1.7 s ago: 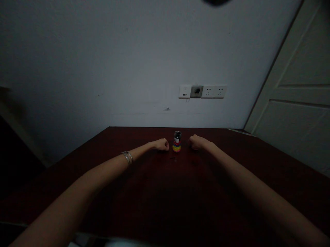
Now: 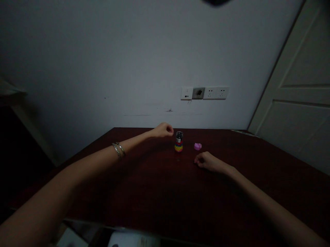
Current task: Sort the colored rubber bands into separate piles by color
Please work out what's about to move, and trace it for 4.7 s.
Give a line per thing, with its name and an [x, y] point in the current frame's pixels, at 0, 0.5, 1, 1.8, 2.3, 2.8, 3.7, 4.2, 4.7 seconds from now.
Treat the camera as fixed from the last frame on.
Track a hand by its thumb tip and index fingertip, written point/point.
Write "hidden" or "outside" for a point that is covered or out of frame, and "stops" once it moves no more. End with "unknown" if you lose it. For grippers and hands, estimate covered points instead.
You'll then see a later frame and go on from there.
pink bottle cap: [198, 146] [198, 146] [198, 146] [198, 146] [198, 146] [198, 146] [197, 145] [185, 125] [179, 132]
left hand: [171, 136]/[172, 137] [178, 130]/[179, 132] unknown
right hand: [199, 165]/[195, 165] [200, 165]/[195, 165] [198, 164]/[195, 165] [182, 133]/[180, 135] [174, 131]/[178, 138] unknown

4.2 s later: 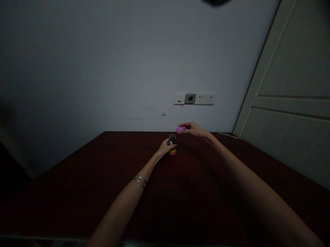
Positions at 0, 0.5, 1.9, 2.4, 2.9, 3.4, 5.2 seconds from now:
clear bottle of colored rubber bands: [173, 145] [175, 151] [174, 154] [175, 154] [177, 157] [175, 154] [224, 144]
pink bottle cap: [180, 130] [175, 136] [174, 138] [173, 138] [178, 140] [174, 141] [226, 136]
left hand: [177, 146]/[175, 142] [175, 151]/[180, 148] [173, 151]/[178, 150] [173, 150]/[179, 148] [177, 154]/[182, 150] [174, 154]/[177, 149] [167, 143]/[169, 139]
right hand: [181, 133]/[177, 128] [178, 140]/[171, 137] [174, 140]/[170, 132] [174, 140]/[171, 128] [171, 144]/[173, 129] [174, 145]/[175, 131] [217, 146]/[227, 146]

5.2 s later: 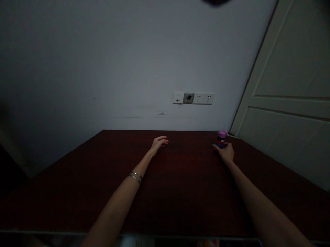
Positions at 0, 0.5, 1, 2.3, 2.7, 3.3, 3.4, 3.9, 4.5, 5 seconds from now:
left hand: [166, 141]/[167, 138] [163, 144]/[165, 141] [164, 146]/[166, 143] [168, 152]/[169, 148] stops

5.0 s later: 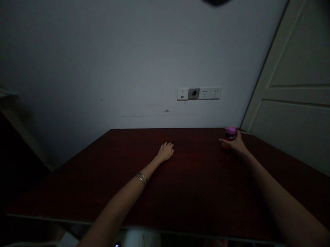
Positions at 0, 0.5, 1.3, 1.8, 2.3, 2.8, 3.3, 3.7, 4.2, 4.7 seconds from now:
clear bottle of colored rubber bands: [228, 140] [209, 132] [143, 152] [148, 150] [143, 152] stops
pink bottle cap: [231, 130] [209, 122] [144, 141] [150, 139] [142, 139] [145, 139] [144, 137] [143, 135] [144, 137] [145, 137]
left hand: [173, 149]/[173, 145] [171, 143]/[171, 139] [149, 130]/[144, 137] [151, 133]/[153, 135] [150, 142]/[150, 135] [145, 143]/[147, 137] [147, 140]/[146, 137] [148, 138]/[146, 138] [144, 140]/[147, 138] [146, 140]/[146, 137]
right hand: [219, 138]/[232, 129] [205, 134]/[209, 132] [142, 154]/[142, 153] [144, 151]/[147, 149] [141, 155]/[143, 152] stops

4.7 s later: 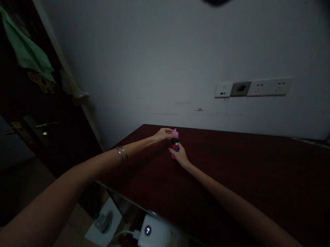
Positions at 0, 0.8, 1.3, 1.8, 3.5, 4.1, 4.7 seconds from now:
clear bottle of colored rubber bands: [175, 148] [174, 147] [175, 148] [175, 147] [177, 141] [175, 137] [175, 137]
pink bottle cap: [175, 134] [173, 132] [175, 134] [167, 127] [169, 140] stops
left hand: [177, 137]/[177, 134] [179, 136]/[177, 136] [177, 139]/[177, 135] [170, 131]/[170, 128] unknown
right hand: [170, 149]/[173, 147] [169, 149]/[172, 147] [170, 149]/[173, 147] [170, 149]/[173, 148] [179, 147]/[177, 140] [174, 139]/[175, 132] [173, 137]/[174, 132]

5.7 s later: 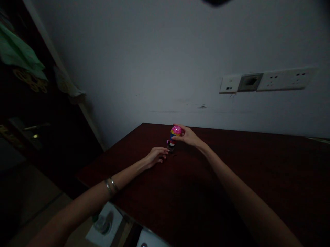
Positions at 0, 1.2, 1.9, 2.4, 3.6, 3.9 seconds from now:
clear bottle of colored rubber bands: [174, 139] [178, 133] [180, 133] [181, 133] [187, 132] [188, 131]
left hand: [165, 154]/[169, 152] [170, 152]/[174, 141] [172, 146]/[173, 144] [171, 149]/[173, 147] [178, 147]/[178, 145] [178, 150]/[179, 152]
right hand: [172, 138]/[172, 125] [179, 132]/[180, 123] [181, 130]/[181, 123] [182, 130]/[182, 121] [188, 127]/[190, 120] [188, 126]/[190, 119]

